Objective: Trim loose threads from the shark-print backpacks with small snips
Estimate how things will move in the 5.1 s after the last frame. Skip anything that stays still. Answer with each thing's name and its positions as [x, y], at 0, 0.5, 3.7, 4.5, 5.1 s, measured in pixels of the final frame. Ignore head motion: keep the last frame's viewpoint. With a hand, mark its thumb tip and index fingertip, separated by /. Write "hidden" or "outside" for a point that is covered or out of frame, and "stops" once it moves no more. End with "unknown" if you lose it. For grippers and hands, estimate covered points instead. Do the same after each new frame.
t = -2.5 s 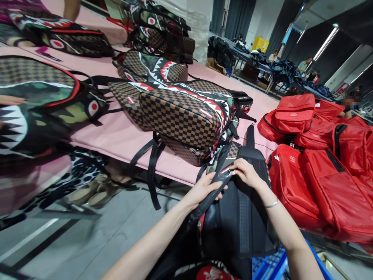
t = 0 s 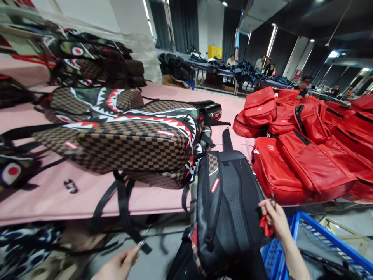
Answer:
checkered shark-print backpack: [227, 206] [231, 207] [217, 186] [228, 206] [227, 217]
red-handled thread snips: [269, 215] [281, 237] [250, 181] [261, 193] [277, 197]
right hand: [266, 203]/[259, 206] [281, 219]/[276, 216] [246, 182]/[245, 170] [259, 190]/[257, 193] [269, 191]/[266, 195]

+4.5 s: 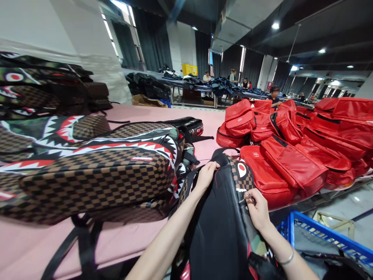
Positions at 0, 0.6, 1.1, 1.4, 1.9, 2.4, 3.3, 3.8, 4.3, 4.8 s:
checkered shark-print backpack: [220, 222] [219, 231] [214, 234] [214, 235] [214, 233] [212, 234] stops
red-handled thread snips: [251, 200] [265, 200] [251, 195] [252, 192] [247, 186] [246, 186] [252, 188] [251, 193] [252, 192] [254, 190]
left hand: [216, 162]/[220, 167] [243, 194]/[237, 182] [236, 188]/[234, 187] [230, 186]/[230, 190] [231, 186]/[232, 191] [232, 186]/[232, 191] [240, 200]/[236, 195] [237, 194]/[238, 196] [225, 191]/[229, 197] [245, 211]/[234, 194]
right hand: [248, 198]/[247, 201] [257, 196]/[255, 201] [244, 194]/[244, 196] [247, 195]/[247, 187] [253, 190]/[250, 182] [254, 187]/[248, 183] [258, 192]/[255, 184] stops

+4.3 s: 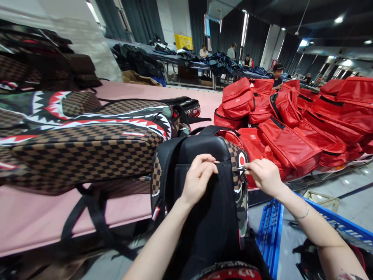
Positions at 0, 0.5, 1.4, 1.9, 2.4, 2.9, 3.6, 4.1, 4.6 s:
checkered shark-print backpack: [202, 205] [201, 205] [200, 206] [201, 206] [200, 207] [200, 202] [209, 197] [209, 188] [214, 177]
red-handled thread snips: [241, 169] [244, 167] [240, 171] [241, 169] [236, 165] [233, 132] [234, 148] [235, 160] [238, 223]
left hand: [214, 166]/[217, 172] [233, 185]/[223, 170] [221, 172]/[223, 173] [212, 169]/[217, 175] [210, 160]/[211, 162] [217, 170]/[219, 180] [207, 170]/[215, 168] [212, 205]/[219, 207] [212, 229]/[215, 224]
right hand: [246, 171]/[245, 167] [248, 171]/[245, 165] [245, 175]/[242, 168] [245, 173]/[242, 169] [240, 170]/[238, 162] [231, 128]/[232, 135] unknown

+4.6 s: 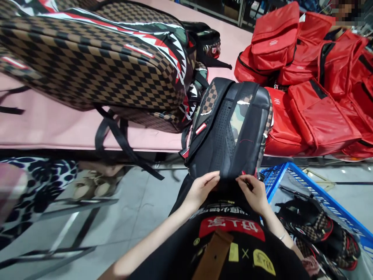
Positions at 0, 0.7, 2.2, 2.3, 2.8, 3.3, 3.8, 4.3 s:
red-handled thread snips: [246, 180] [225, 171] [224, 164] [223, 163] [232, 160] [240, 153] [244, 161] [242, 160]
left hand: [220, 178]/[223, 175] [211, 184]/[208, 170] [207, 181]/[211, 176] [209, 179]/[215, 178] [213, 176]/[215, 169] [220, 166]/[219, 158] [226, 162]/[225, 155] [227, 161]/[226, 154]
right hand: [240, 182]/[236, 181] [217, 174]/[217, 178] [214, 163]/[211, 162] [212, 161]/[213, 166] [221, 154]/[230, 159] [236, 154]/[237, 152] [241, 163]/[241, 157] [239, 161]/[237, 157]

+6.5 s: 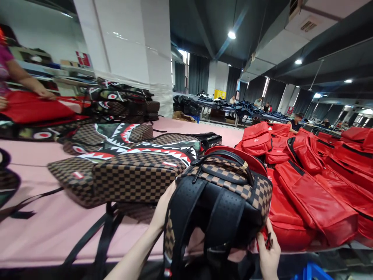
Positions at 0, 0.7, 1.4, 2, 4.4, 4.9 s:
checkered shark-print backpack: [219, 214] [217, 226] [211, 227] [211, 231] [222, 230] [218, 230]
red-handled thread snips: [268, 241] [282, 240] [222, 174] [213, 172] hidden outside
left hand: [181, 181]/[184, 176] [198, 189]/[200, 174] [200, 173]/[200, 178] [201, 174]/[202, 179] [202, 199]/[201, 201] unknown
right hand: [259, 233]/[264, 219] [271, 229]/[272, 216] [225, 180]/[224, 174] [221, 174]/[220, 175] [264, 259]/[260, 256] outside

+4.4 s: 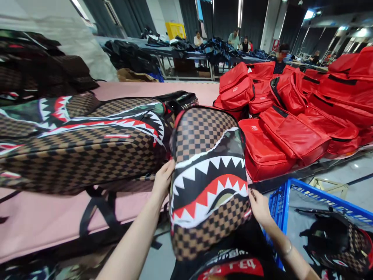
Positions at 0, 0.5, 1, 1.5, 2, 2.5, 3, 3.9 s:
checkered shark-print backpack: [209, 180] [208, 180] [212, 182] [215, 179] [214, 178] [219, 176] [219, 178] [220, 179]
red-handled thread snips: hidden [250, 213] [263, 200] [262, 222] [261, 218] [263, 219] [267, 210] [267, 201]
right hand: [249, 189]/[246, 188] [247, 210]/[243, 205] [260, 190]/[258, 191] [265, 224]/[262, 224] [257, 218]/[259, 221] [264, 214]/[262, 216] [265, 212]/[263, 208] [263, 208]/[261, 203]

